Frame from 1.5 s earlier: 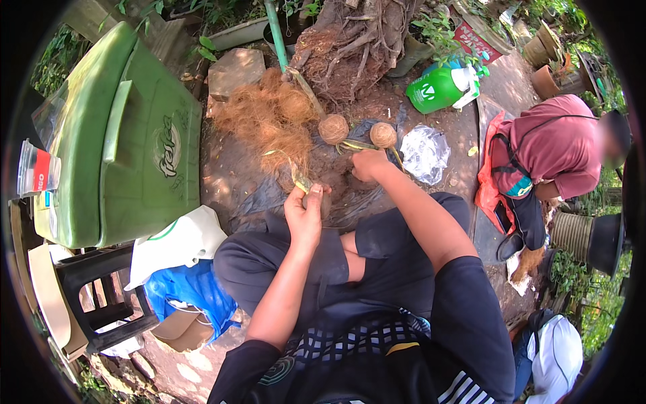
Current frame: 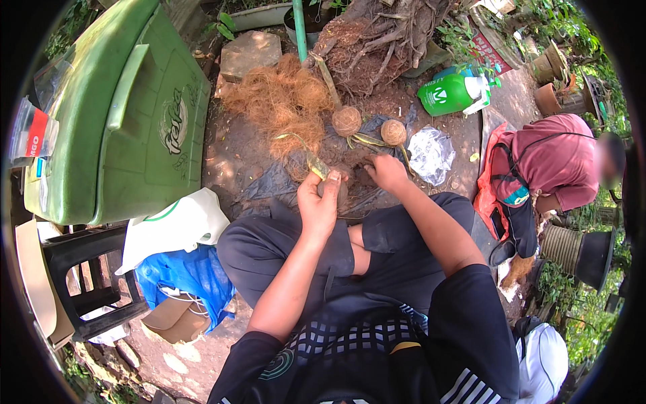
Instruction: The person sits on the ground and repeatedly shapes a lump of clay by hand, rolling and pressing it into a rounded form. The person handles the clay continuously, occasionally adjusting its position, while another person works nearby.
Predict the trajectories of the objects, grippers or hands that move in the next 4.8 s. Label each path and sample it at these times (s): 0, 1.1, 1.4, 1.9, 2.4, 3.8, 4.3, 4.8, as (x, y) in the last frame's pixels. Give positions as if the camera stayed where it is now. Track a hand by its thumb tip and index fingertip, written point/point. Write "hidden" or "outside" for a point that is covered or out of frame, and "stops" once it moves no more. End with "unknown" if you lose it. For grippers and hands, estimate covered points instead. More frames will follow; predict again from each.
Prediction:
clay ball with a long green leaf: (338, 192) (339, 197) (338, 191) (336, 188) (334, 187) (316, 190) stops
left hand: (335, 171)/(340, 175) (334, 177)/(339, 181) (332, 171)/(339, 175) (330, 167)/(336, 172) (330, 166)/(336, 171) (322, 173)/(320, 181) (324, 174)/(317, 186) (325, 176)/(320, 187)
right hand: (368, 170)/(369, 161) (369, 176)/(370, 170) (379, 173)/(374, 169) (389, 179)/(364, 158) (386, 147)/(383, 129) (366, 165)/(362, 147) (367, 161)/(363, 143) (372, 152)/(364, 143)

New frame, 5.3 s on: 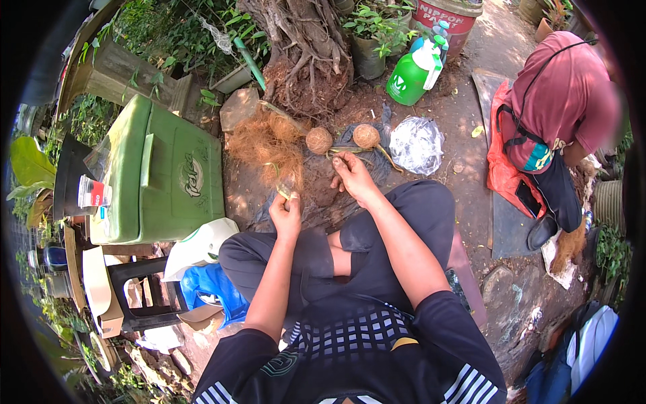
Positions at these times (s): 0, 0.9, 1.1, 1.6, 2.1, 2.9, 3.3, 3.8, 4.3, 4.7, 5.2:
clay ball with a long green leaf: (297, 206) (286, 197) (285, 201) (273, 208) (296, 189) (334, 185) (335, 191) (324, 197) (332, 197) (325, 201) (325, 200)
left hand: (293, 193)/(295, 198) (280, 199)/(274, 178) (282, 203)/(270, 179) (251, 211)/(259, 180) (292, 182)/(281, 160) (338, 179)/(331, 158) (342, 195)/(335, 168) (318, 194)/(321, 176) (350, 207)/(330, 177) (342, 214)/(325, 180) (344, 215)/(324, 177)
right hand: (333, 160)/(330, 161) (339, 173)/(341, 164) (338, 169)/(335, 161) (280, 221)/(269, 201) (302, 192)/(295, 162) (344, 170)/(330, 160) (339, 180)/(327, 172) (335, 187)/(319, 177) (341, 179)/(316, 174) (335, 178)/(313, 177) (332, 181)/(311, 178)

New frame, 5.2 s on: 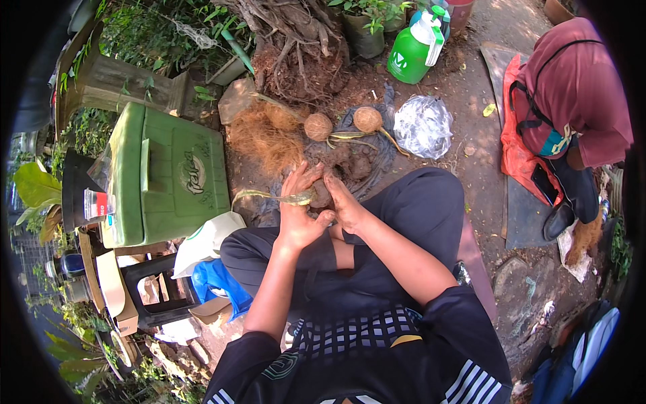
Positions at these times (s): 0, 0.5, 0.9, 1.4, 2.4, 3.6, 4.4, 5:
clay ball with a long green leaf: (320, 194) (320, 190) (316, 193) (310, 181) (308, 198) (332, 201) (319, 208) (330, 190)
left hand: (339, 211)/(317, 171) (328, 196)/(316, 171) (315, 187)/(315, 177) (299, 186)/(301, 169) (295, 205)/(305, 182) (277, 194)/(326, 181) (288, 191)/(305, 175) (296, 184)/(304, 182)
right hand: (326, 174)/(306, 170) (327, 178)/(310, 174) (330, 180)/(307, 176) (314, 181)/(310, 164) (325, 178)/(301, 182) (363, 155)/(327, 150) (304, 194)/(298, 192) (315, 187)/(319, 179)

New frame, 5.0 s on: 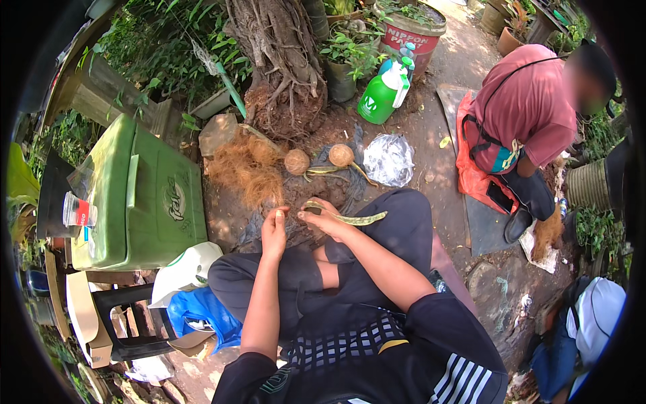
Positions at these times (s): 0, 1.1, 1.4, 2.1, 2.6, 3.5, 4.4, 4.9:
clay ball with a long green leaf: (312, 216) (313, 215) (299, 216) (292, 218) (288, 216) (285, 218) (296, 221) (299, 219)
left hand: (280, 211)/(287, 210) (299, 216)/(300, 214) (296, 215)/(294, 208) (294, 219)/(287, 208) (292, 219)/(275, 205) (268, 211)/(278, 207) (273, 213)/(288, 207) (298, 218)/(289, 205)
right hand: (299, 213)/(301, 207) (310, 203)/(308, 205) (303, 210)/(297, 198) (298, 220)/(295, 206) (300, 217)/(295, 203) (296, 231)/(290, 208) (299, 222)/(306, 198) (303, 205)/(294, 211)

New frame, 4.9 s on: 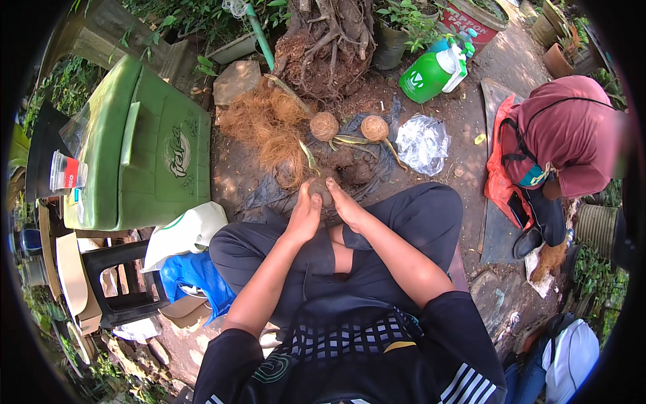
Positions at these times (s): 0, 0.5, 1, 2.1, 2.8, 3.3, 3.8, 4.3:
clay ball with a long green leaf: (320, 193) (328, 182) (361, 165) (329, 191) (323, 185) (325, 185) (321, 189) (320, 189)
left hand: (320, 194)/(310, 175) (296, 187)/(305, 169) (293, 184)/(315, 176) (331, 206)/(316, 176) (329, 204)/(313, 175) (328, 203)/(314, 174) (325, 205)/(314, 177) (322, 203)/(313, 177)
right hand: (327, 178)/(314, 181) (319, 188)/(324, 168) (345, 163)/(356, 152) (345, 168)/(321, 173) (323, 181)/(322, 172) (322, 183)/(324, 175) (318, 194)/(323, 174) (316, 197)/(324, 173)

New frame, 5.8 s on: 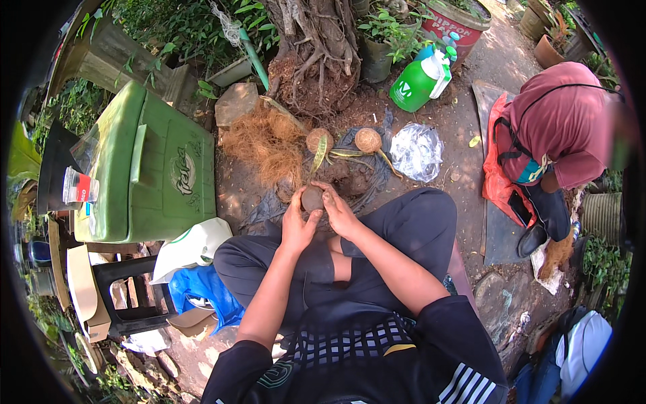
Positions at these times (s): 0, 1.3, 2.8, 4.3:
clay ball with a long green leaf: (313, 199) (313, 199) (326, 210) (308, 215)
left hand: (321, 210)/(304, 187) (322, 213)/(301, 188) (338, 223)/(319, 188) (302, 199)/(314, 191)
right hand: (324, 193)/(312, 184) (319, 194)/(314, 182) (332, 191)/(323, 189) (299, 204)/(298, 195)

